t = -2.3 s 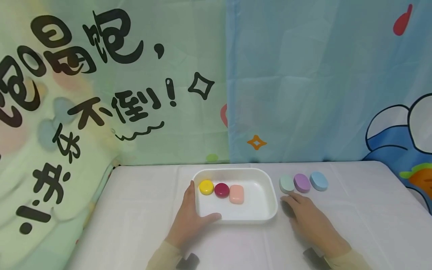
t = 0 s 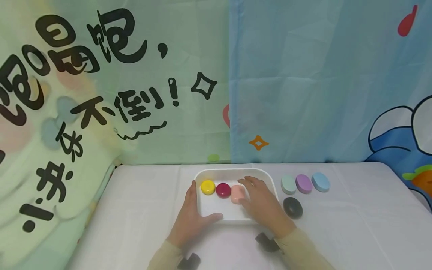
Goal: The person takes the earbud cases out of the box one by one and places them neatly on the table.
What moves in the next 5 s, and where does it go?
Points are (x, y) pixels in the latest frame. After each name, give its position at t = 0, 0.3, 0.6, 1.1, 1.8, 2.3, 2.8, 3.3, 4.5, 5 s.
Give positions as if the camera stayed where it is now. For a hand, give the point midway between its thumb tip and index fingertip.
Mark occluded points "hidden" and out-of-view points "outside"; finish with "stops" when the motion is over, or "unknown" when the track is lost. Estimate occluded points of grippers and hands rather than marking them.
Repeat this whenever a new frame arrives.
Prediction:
pink square earbud case: (238, 194) (238, 194) (238, 194) (236, 193) (235, 194) (237, 193) (243, 192) (255, 190) (295, 202) (310, 207)
right hand: (252, 185) (249, 185) (248, 184) (246, 186) (247, 189) (248, 185) (254, 183) (266, 183) (300, 193) (311, 193)

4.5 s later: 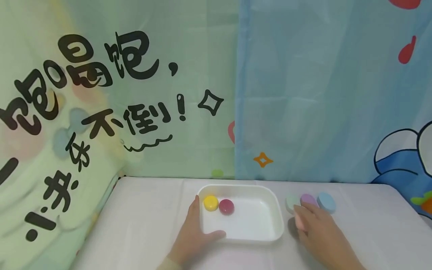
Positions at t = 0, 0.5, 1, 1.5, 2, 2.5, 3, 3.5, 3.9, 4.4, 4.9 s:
pink square earbud case: (299, 221) (315, 226) (312, 227) (311, 227) (316, 227) stops
right hand: (304, 211) (315, 211) (315, 212) (313, 216) (313, 211) (303, 208) (282, 199) (261, 197) (251, 200) (241, 201) (236, 202)

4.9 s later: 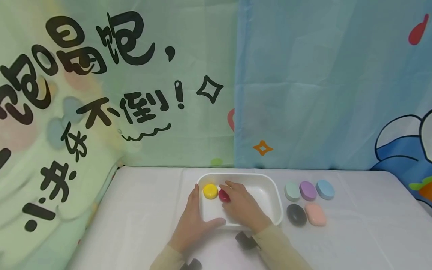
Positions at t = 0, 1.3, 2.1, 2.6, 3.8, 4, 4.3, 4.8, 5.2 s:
dark red round earbud case: (225, 196) (227, 199) (235, 199) (242, 199) (270, 209) (276, 212) (286, 217) (297, 227) (301, 235)
right hand: (236, 191) (237, 196) (244, 194) (251, 195) (277, 204) (282, 206) (289, 212) (298, 221) (302, 226)

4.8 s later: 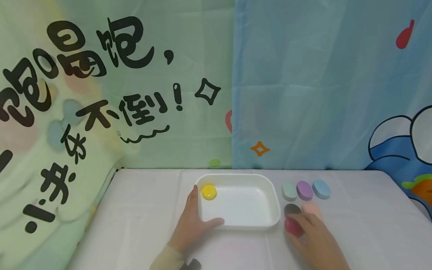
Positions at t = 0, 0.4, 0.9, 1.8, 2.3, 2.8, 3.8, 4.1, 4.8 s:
dark red round earbud case: (294, 226) (298, 233) (298, 237) stops
right hand: (296, 220) (299, 225) (298, 231) (297, 219) (284, 209) (265, 200) (236, 190) (232, 189) (225, 192)

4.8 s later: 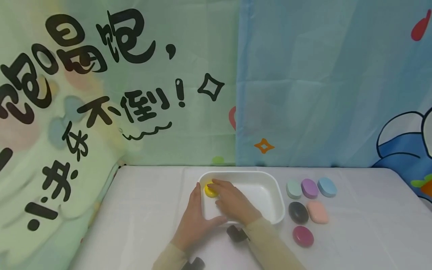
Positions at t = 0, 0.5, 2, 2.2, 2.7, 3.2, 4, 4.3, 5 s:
yellow round earbud case: (211, 189) (211, 189) (226, 192) (227, 192) (237, 193) (249, 198) (276, 209) (290, 216) (314, 232)
right hand: (229, 189) (226, 193) (238, 188) (240, 188) (247, 190) (259, 195) (285, 204) (297, 212) (320, 217)

